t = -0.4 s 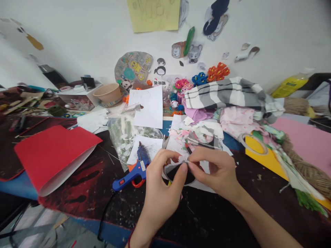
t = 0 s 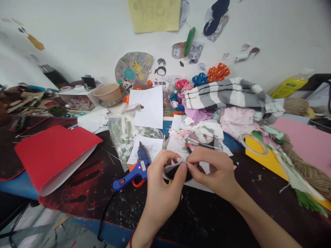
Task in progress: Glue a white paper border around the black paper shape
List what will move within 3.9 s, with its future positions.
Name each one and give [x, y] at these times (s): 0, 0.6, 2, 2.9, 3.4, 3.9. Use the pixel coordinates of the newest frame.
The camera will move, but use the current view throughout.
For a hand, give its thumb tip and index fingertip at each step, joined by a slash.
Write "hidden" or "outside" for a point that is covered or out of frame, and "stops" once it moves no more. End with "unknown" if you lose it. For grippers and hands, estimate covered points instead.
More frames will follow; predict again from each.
blue hot glue gun: [140, 167] [140, 167] [140, 167] [134, 170] [134, 186] [134, 208]
black paper shape with white border: [182, 169] [175, 166] [180, 162] [162, 154] [166, 152] [171, 158]
left hand: [182, 161]/[182, 165] [176, 157]/[176, 160] [164, 164]/[166, 160] [128, 179]/[130, 164] unknown
right hand: [188, 163]/[187, 170] [183, 164]/[184, 166] [186, 159]/[188, 159] [159, 147]/[157, 148] [168, 154]/[168, 151] [173, 159]/[169, 158]

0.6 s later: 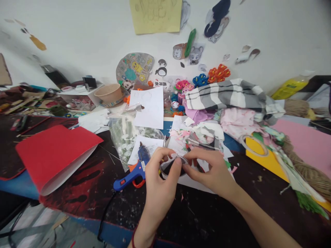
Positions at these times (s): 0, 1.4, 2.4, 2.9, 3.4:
blue hot glue gun: [140, 167] [140, 167] [135, 171] [135, 186] [135, 208]
black paper shape with white border: [175, 166] [181, 162] [162, 154] [167, 153] [172, 159]
left hand: [177, 157]/[177, 160] [164, 165]/[167, 161] [128, 179]/[130, 164] unknown
right hand: [183, 165]/[184, 167] [187, 160]/[189, 159] [160, 147]/[158, 148] [169, 154]/[169, 152] [174, 160]/[170, 159]

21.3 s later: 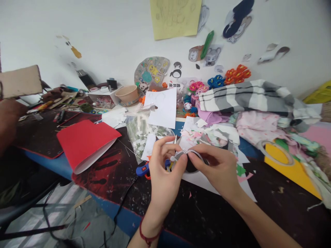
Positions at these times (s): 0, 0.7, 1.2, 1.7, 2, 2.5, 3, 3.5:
black paper shape with white border: [188, 161] [248, 128] [246, 134] [235, 135] [237, 132] [239, 133] stops
left hand: [185, 153]/[175, 140] [260, 126]/[242, 104] [244, 117]/[237, 108] [212, 116]/[213, 126] [234, 125]/[231, 126] [237, 128]/[234, 127] [238, 131]/[240, 129] [234, 131]/[234, 128]
right hand: [190, 154]/[189, 158] [255, 121]/[250, 124] [251, 126]/[246, 129] [243, 127]/[240, 130] [243, 127]/[239, 126] [245, 124]/[239, 125] [241, 126]/[239, 126] [251, 122]/[237, 126]

